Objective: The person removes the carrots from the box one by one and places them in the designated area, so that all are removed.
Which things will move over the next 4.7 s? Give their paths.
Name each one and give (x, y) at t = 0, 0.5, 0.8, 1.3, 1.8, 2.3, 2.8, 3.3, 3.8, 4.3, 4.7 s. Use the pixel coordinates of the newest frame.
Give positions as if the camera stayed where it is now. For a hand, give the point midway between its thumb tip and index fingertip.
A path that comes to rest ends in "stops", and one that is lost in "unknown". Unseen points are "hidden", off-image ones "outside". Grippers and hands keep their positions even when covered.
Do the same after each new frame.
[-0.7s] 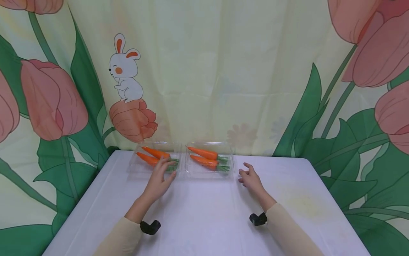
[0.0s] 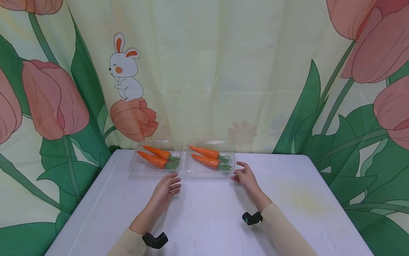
clear plastic clamshell box: (210, 159) (216, 170) (217, 176) (220, 186) (220, 190) stops
orange toy carrot: (209, 153) (214, 163) (216, 169) (219, 178) (219, 181) stops
orange toy carrot: (210, 161) (215, 172) (217, 179) (220, 189) (220, 193) stops
left hand: (177, 177) (184, 178) (189, 185) (191, 197) (191, 201) (191, 203) (193, 207) (193, 208) (195, 213) (195, 212) (187, 200)
right hand: (240, 168) (247, 178) (251, 187) (254, 199) (253, 205) (254, 210) stops

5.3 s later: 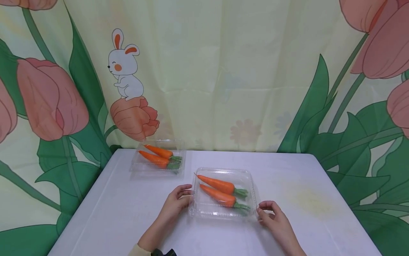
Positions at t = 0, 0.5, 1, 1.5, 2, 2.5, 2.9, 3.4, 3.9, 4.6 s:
left hand: (194, 193) (194, 192) (194, 192) (194, 192) (194, 192) (194, 194) (195, 195) (194, 196) (193, 193) (217, 185)
right hand: (260, 208) (259, 195) (267, 176) (262, 166) (259, 163) (258, 164) (255, 170) (253, 185) (255, 191) (255, 192)

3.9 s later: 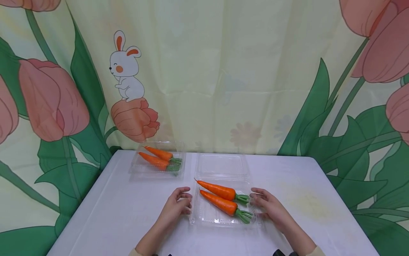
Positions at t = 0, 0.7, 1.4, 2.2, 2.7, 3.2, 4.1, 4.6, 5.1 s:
orange toy carrot: (222, 191) (222, 191) (222, 191) (223, 190) (223, 189) (220, 187) (208, 184) (193, 188) (187, 194)
left hand: (193, 195) (217, 187) (235, 194) (238, 200) (237, 199) (235, 196) (219, 187) (202, 180) (191, 184)

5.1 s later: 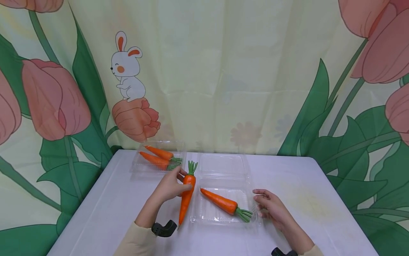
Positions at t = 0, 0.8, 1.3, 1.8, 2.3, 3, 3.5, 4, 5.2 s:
orange toy carrot: (187, 193) (187, 204) (189, 208) stops
left hand: (191, 183) (189, 194) (191, 197) (191, 196) (194, 187) (225, 199) (233, 209) (235, 209) (236, 202)

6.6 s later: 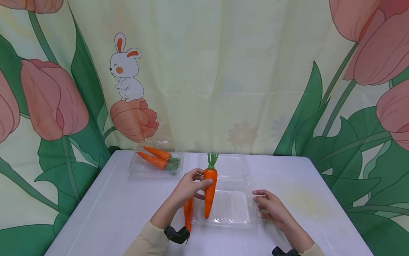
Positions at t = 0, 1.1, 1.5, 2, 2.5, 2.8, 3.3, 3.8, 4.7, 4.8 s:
clear plastic clamshell box: (224, 193) (224, 193) (224, 193) (224, 193) (224, 193) (224, 193) (224, 193) (226, 192) (236, 197) (239, 198)
orange toy carrot: (210, 187) (184, 201) (179, 205) (177, 208) (178, 208) (178, 209) (174, 212) stops
left hand: (212, 179) (185, 187) (179, 193) (178, 197) (177, 197) (175, 196) (167, 192) (140, 165) (136, 160) (138, 160)
right hand: (256, 196) (256, 196) (256, 196) (256, 196) (256, 197) (258, 195) (255, 188) (250, 186) (263, 190) (267, 191)

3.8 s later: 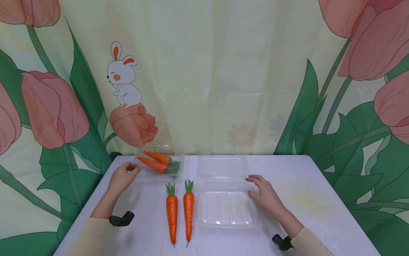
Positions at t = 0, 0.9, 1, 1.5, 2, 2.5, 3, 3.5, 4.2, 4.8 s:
clear plastic clamshell box: (226, 193) (236, 198) (239, 199) (256, 199) (269, 201) (273, 201) (274, 200) (292, 196) (301, 193) (301, 194)
clear plastic box with two carrots: (158, 164) (161, 163) (163, 162) (172, 161) (183, 160) (191, 160) (204, 161) (214, 163) (222, 168) (225, 174)
left hand: (140, 169) (137, 164) (139, 164) (149, 163) (161, 161) (170, 161) (184, 160) (194, 162) (202, 169) (206, 175)
right hand: (250, 186) (263, 190) (267, 191) (286, 194) (299, 196) (274, 195) (243, 208) (263, 204) (271, 201) (257, 193)

